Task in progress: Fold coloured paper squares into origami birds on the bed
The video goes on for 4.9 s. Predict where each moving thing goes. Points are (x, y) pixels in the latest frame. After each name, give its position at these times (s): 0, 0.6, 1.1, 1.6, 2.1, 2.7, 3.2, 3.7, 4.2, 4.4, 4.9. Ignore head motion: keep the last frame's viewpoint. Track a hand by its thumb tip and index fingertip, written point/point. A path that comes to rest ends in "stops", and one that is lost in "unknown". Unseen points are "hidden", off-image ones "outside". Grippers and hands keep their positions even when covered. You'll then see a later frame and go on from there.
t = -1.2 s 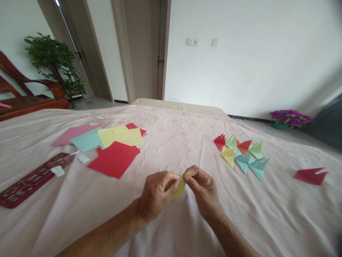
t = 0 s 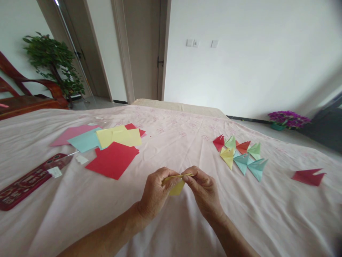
yellow origami bird: (177, 186) (176, 189) (178, 191) (174, 184) (175, 187) (177, 189) (178, 193) (174, 186) (172, 186) stops
left hand: (180, 177)/(179, 179) (177, 176)/(178, 180) (179, 179)/(180, 182) (174, 171)/(174, 177) (176, 172)/(174, 177) (177, 175)/(176, 181) (179, 176)/(177, 183) (176, 171)/(173, 177) (168, 162)/(167, 179) (177, 171)/(172, 180) (175, 168)/(171, 177)
right hand: (184, 176)/(184, 180) (183, 177)/(183, 180) (185, 176)/(186, 179) (173, 185)/(175, 172) (179, 176)/(178, 183) (177, 178)/(180, 183) (182, 175)/(183, 187) (177, 178)/(178, 185) (175, 179)/(177, 187) (176, 178)/(177, 186) (173, 180)/(175, 188)

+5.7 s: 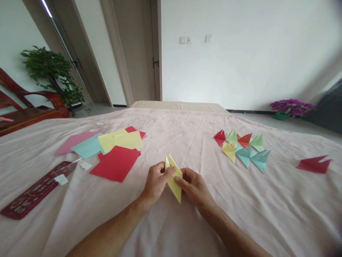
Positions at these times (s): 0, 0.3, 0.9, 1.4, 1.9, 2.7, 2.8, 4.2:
left hand: (176, 168)/(174, 172) (171, 162)/(169, 169) (172, 166)/(170, 166) (166, 179)/(170, 178) (165, 186)/(169, 177) (163, 176)/(164, 177) (163, 175)/(164, 177) (163, 172)/(168, 161)
right hand: (175, 177)/(177, 182) (171, 181)/(176, 189) (181, 179)/(171, 178) (179, 180)/(169, 177) (176, 176)/(170, 178) (176, 174)/(175, 177) (175, 175)/(176, 176) (175, 172)/(174, 169)

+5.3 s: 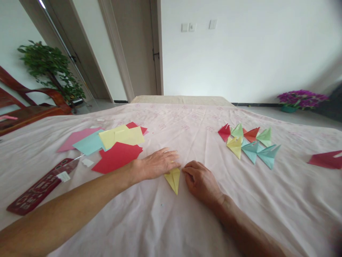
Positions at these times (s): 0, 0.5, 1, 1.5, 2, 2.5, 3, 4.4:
yellow origami bird: (174, 178) (177, 166) (182, 176) (180, 176) (178, 168) stops
left hand: (171, 169)/(181, 166) (172, 164)/(167, 161) (178, 163)/(178, 168) (176, 177)/(174, 178) (173, 172)/(171, 175) (173, 171)/(171, 174) (175, 170)/(170, 174) (179, 175)/(182, 164)
right hand: (189, 174)/(182, 175) (193, 166)/(187, 160) (189, 167)/(183, 169) (187, 176)/(183, 176) (186, 174)/(188, 177) (187, 172)/(189, 174) (183, 167)/(188, 174) (185, 168)/(187, 168)

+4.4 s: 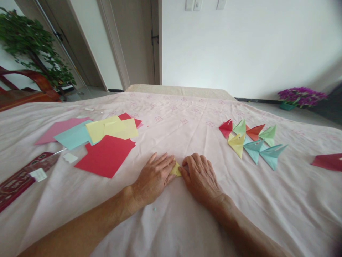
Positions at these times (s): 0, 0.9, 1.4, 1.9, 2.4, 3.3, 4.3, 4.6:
yellow origami bird: (176, 170) (177, 169) (175, 170) (178, 181) (178, 183) (178, 184) (177, 182) (176, 182)
left hand: (175, 175)/(179, 163) (173, 173)/(177, 163) (161, 164)/(166, 158) (174, 186)/(171, 170) (180, 190)/(178, 171) (169, 181)/(169, 172) (172, 180)/(174, 158) (164, 158)/(165, 160)
right hand: (183, 167)/(185, 168) (180, 171)/(182, 162) (198, 166)/(188, 161) (186, 182)/(182, 168) (182, 187)/(179, 177) (191, 182)/(185, 169) (186, 188)/(178, 178) (186, 187)/(177, 179)

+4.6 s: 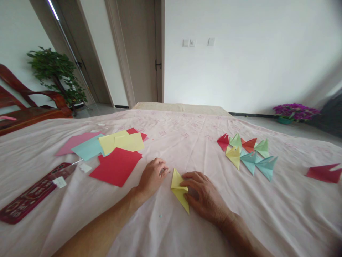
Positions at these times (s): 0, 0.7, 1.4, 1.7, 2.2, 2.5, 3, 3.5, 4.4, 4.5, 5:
yellow origami bird: (180, 189) (180, 188) (180, 181) (187, 168) (189, 168) (191, 169) (190, 169) (189, 169) (189, 169) (189, 169) (191, 171)
left hand: (168, 168)/(169, 170) (172, 168)/(172, 170) (174, 177)/(172, 178) (182, 164)/(180, 164) (190, 175)/(187, 160) (186, 166)/(183, 156) (185, 164)/(185, 163) (182, 162)/(184, 159) (185, 160)/(185, 160) (186, 160)/(185, 160) (185, 163)/(186, 163)
right hand: (188, 195)/(180, 187) (186, 191)/(180, 177) (200, 180)/(194, 169) (207, 174)/(203, 165) (206, 174)/(203, 164) (207, 175)/(204, 165) (196, 166)/(195, 152) (190, 159)/(188, 156) (189, 159)/(190, 162) stops

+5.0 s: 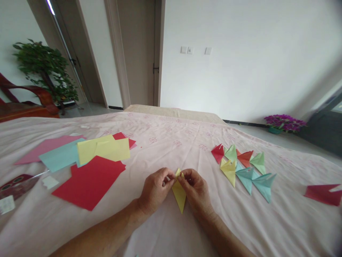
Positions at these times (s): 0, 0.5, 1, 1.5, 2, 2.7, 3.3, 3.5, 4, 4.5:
left hand: (174, 179)/(175, 180) (174, 180)/(175, 181) (177, 173)/(175, 178) (176, 171)/(174, 178) (177, 172)/(175, 177) stops

